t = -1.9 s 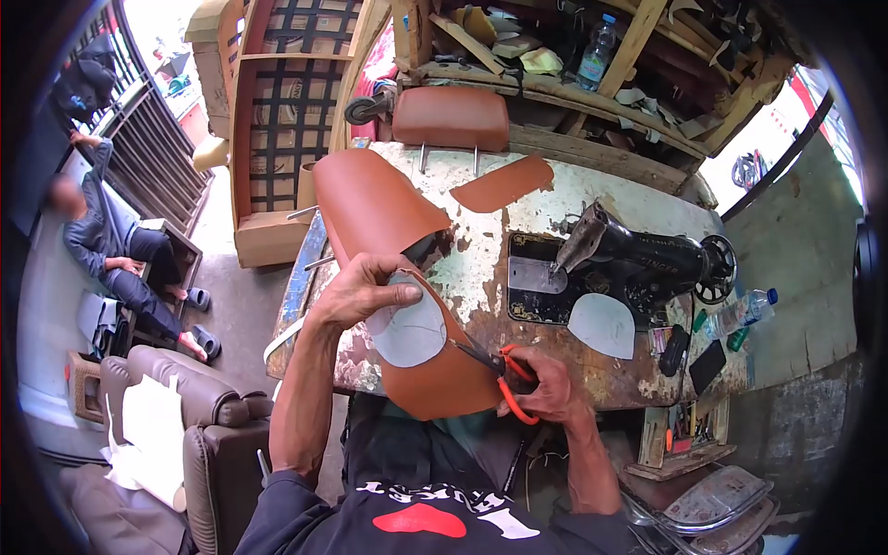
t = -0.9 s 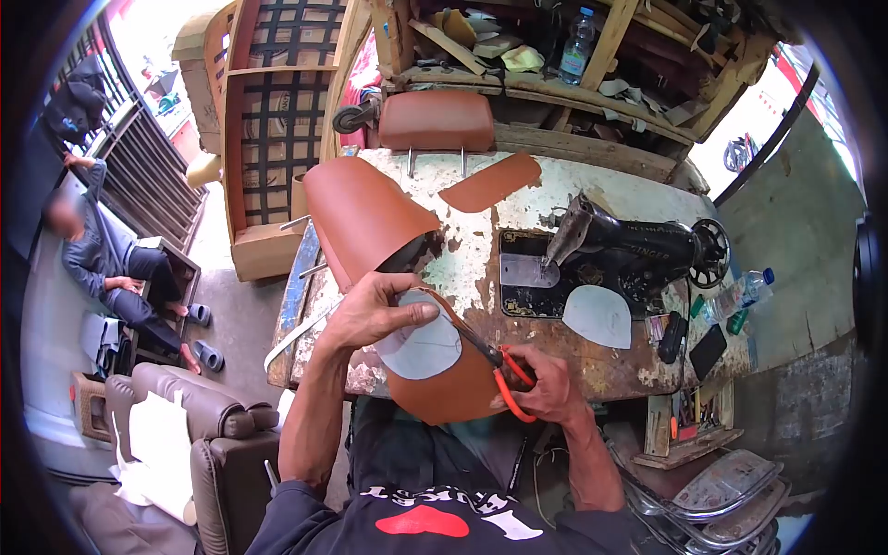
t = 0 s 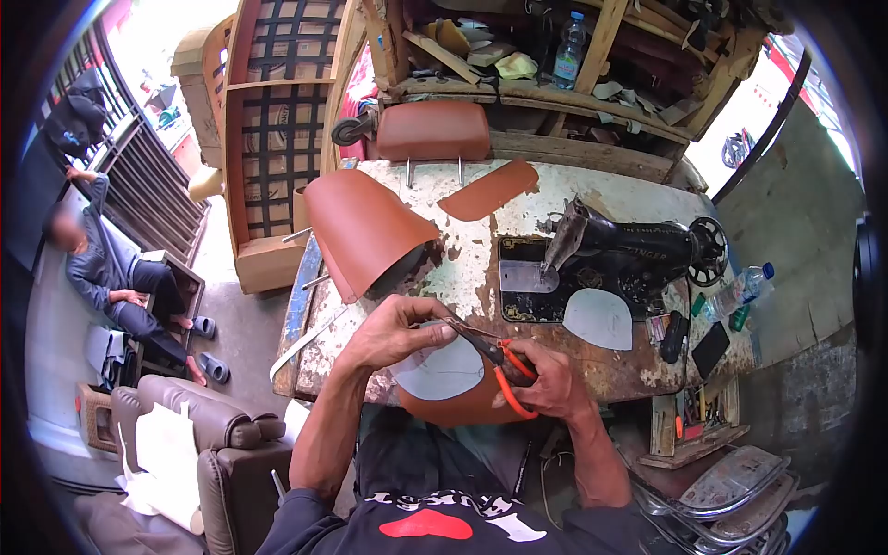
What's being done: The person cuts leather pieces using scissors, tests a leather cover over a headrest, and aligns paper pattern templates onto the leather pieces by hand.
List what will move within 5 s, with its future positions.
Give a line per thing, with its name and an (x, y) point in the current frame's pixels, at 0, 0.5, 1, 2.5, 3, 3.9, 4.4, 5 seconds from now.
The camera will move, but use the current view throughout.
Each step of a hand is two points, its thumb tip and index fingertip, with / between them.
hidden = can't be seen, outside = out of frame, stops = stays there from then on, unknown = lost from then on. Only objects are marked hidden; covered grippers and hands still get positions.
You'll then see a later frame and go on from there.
orange-handled scissors: (497, 355) (544, 334) (578, 324) (577, 320) (580, 320) (609, 324) (518, 448) (512, 441)
brown leather panel with rounded end flap: (451, 382) (451, 381) (418, 372) (400, 359) (400, 357) (406, 368) (410, 373) (413, 377)
rounded grey-backed leather piece: (598, 319) (598, 319) (598, 319) (605, 315) (615, 307) (572, 313) stops
left hand: (454, 334)/(449, 335) (433, 330)/(433, 330) (368, 328)/(363, 314) (407, 425)/(445, 390) (403, 422)/(443, 397) (399, 440)/(442, 424) (399, 440)/(441, 423) (395, 448)/(442, 433)
right hand: (492, 401)/(507, 348) (543, 365)/(554, 336) (602, 322)/(619, 307) (606, 354)/(619, 328) (599, 356)/(599, 321) (590, 368)/(594, 338) (513, 471)/(525, 455) (502, 456)/(516, 452)

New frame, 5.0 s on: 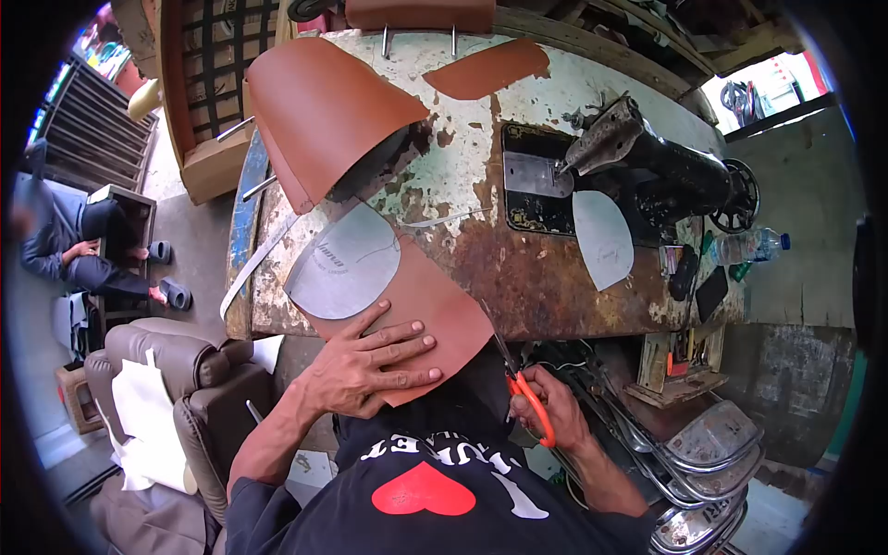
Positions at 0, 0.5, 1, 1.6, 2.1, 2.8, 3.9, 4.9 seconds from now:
orange-handled scissors: (515, 379) (514, 376) (512, 377) (514, 375) (512, 370) (507, 365) (642, 264) (650, 259)
brown leather panel with rounded end flap: (395, 302) (396, 303) (396, 303) (400, 306) (401, 306) hidden (418, 275) (401, 266)
rounded grey-backed leather piece: (604, 239) (604, 239) (604, 239) (604, 239) (604, 239) (604, 239) (604, 239) (457, 296)
right hand: (505, 400)/(517, 389) (505, 401)/(515, 389) (508, 403)/(513, 392) (507, 403)/(515, 387) (502, 400)/(511, 384) (498, 391)/(506, 377) (638, 288)/(656, 283) (487, 289)/(471, 268)

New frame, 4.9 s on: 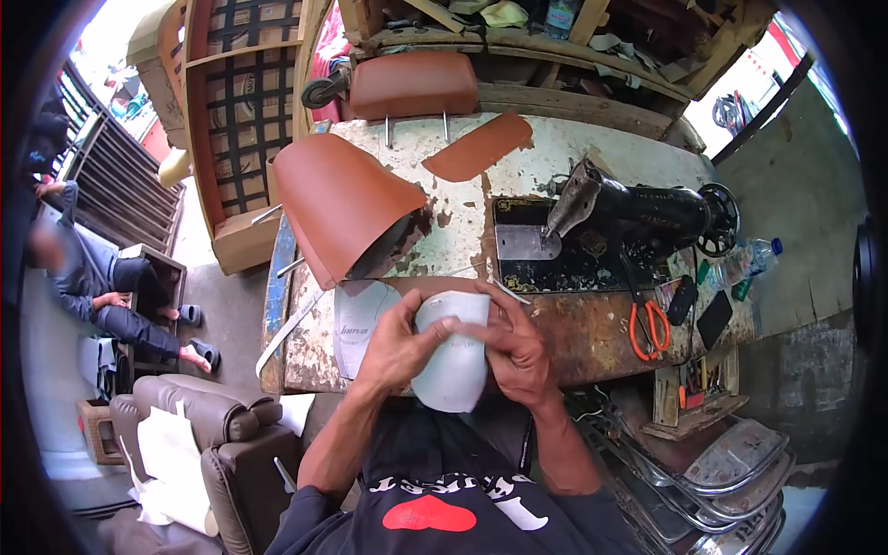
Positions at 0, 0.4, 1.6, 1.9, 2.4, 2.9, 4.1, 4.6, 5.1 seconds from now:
brown leather panel with rounded end flap: (408, 330) (416, 331) (417, 327) (417, 327) (417, 329) (472, 287) (479, 276) (479, 276) (480, 265)
rounded grey-backed leather piece: (451, 351) (462, 334) (462, 329) (463, 330) (459, 330) (512, 294) (514, 280) (514, 282) (516, 274)
left hand: (457, 319)/(451, 292) (455, 304)/(446, 283) (454, 300)/(461, 286) (469, 322)/(487, 298) (479, 335)/(490, 299) (529, 300)/(540, 268) (535, 285)/(542, 253) (535, 292)/(543, 259) unknown
right hand: (481, 345)/(463, 328) (485, 337)/(491, 317) (482, 328)/(488, 314) (483, 330)/(492, 311) (531, 329)/(544, 333) (558, 329)/(562, 332) (580, 191)/(560, 182) (581, 190)/(557, 179) (569, 195)/(563, 185)

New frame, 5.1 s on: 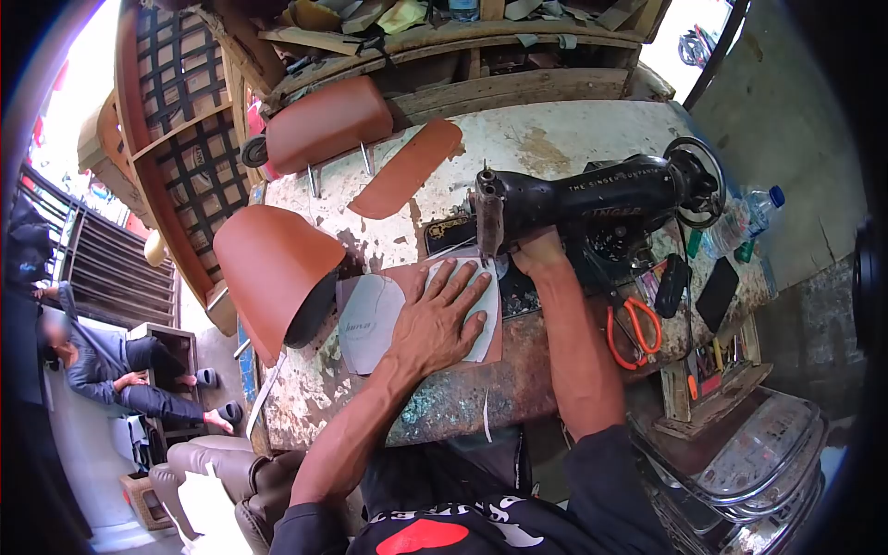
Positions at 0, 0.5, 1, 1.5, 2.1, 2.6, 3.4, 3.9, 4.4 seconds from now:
brown leather panel with rounded end flap: (414, 308) (412, 297) (412, 293) (413, 289) (411, 279) (412, 274) stops
rounded grey-backed leather piece: (462, 305) (461, 297) (462, 289) (462, 280) (460, 267) (458, 261) stops
right hand: (507, 200)/(499, 189) (504, 339)/(504, 322) (492, 380)/(492, 356) (487, 373)/(491, 344) (483, 366)/(489, 335) (480, 358)/(488, 326) (478, 359)/(478, 330) (475, 360)/(477, 338) (473, 353)/(479, 334)

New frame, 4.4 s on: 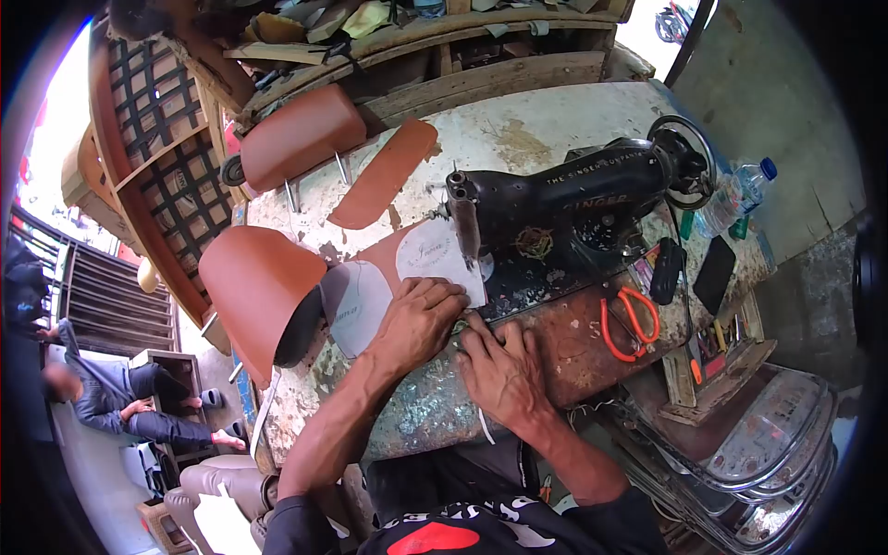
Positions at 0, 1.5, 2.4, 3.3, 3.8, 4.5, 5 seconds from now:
orange-handled scissors: (615, 293) (615, 293) (615, 293) (615, 293) (615, 293) (632, 299) (583, 325)
brown leather panel with rounded end flap: (394, 279) (392, 267) (382, 257) (384, 263) (380, 267) (332, 413) (339, 418)
rounded grey-backed leather piece: (438, 259) (431, 245) (422, 232) (423, 237) (418, 238) (351, 369) (350, 377)
left hand: (453, 319)/(466, 302) (453, 304)/(463, 288) (447, 280)/(457, 267) (448, 298)/(463, 281) (450, 294)/(461, 277) (405, 398)/(394, 367) (379, 368)/(377, 355)
right hand: (464, 359)/(468, 339) (488, 324)/(485, 291) (492, 202)/(473, 197) (507, 196)/(471, 188) (509, 190)/(473, 184) (555, 271)/(551, 256) (585, 377)/(589, 315)

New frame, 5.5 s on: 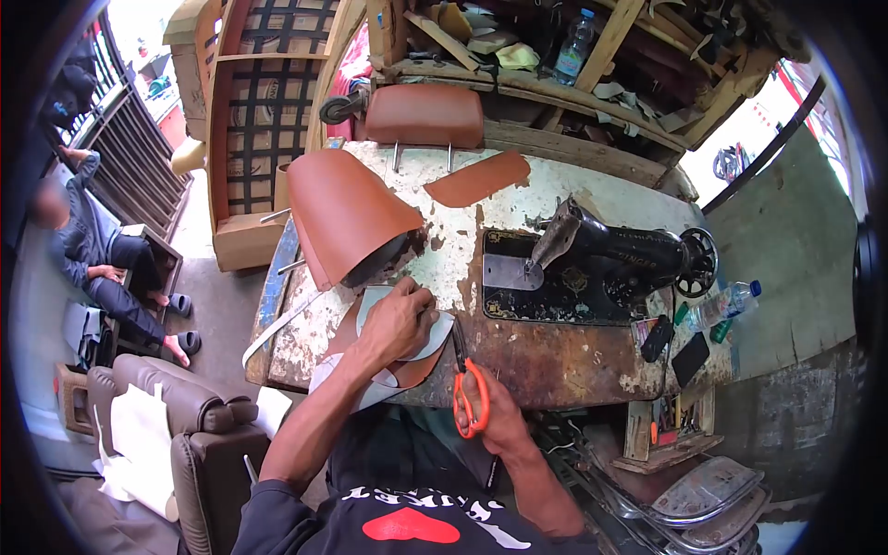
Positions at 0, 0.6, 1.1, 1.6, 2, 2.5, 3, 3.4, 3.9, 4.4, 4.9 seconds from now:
orange-handled scissors: (463, 369) (597, 374) (513, 369) (502, 367) (462, 390) (528, 352) (584, 335) stops
brown leather panel with rounded end flap: (382, 347) (380, 357) (410, 392) (413, 395) (411, 397) (409, 396) (406, 387) (436, 367) (418, 343) (421, 346) (409, 366)
rounded grey-backed leather piece: (404, 322) (405, 320) (460, 383) (453, 383) (453, 380) (455, 383) (450, 369) (527, 327) (518, 324) (527, 335) (512, 394)
left hand: (432, 316)/(428, 306) (510, 465)/(526, 446) (458, 371)/(455, 345) (471, 323)/(468, 322) (463, 308)/(460, 315) (433, 286)/(425, 306) (407, 368)/(409, 350) (327, 390)/(340, 388) (344, 375)/(360, 356) (392, 377)/(370, 330) (359, 338)/(317, 304)
right hand: (468, 375)/(454, 372) (584, 385)/(580, 377) (481, 389)/(505, 360) (474, 385)/(498, 359) (475, 393)/(446, 391) (517, 357)/(518, 356) (429, 414)/(441, 368) (531, 339)/(527, 342) (515, 340)/(536, 317) (460, 360)/(481, 324) (478, 355)/(503, 336)

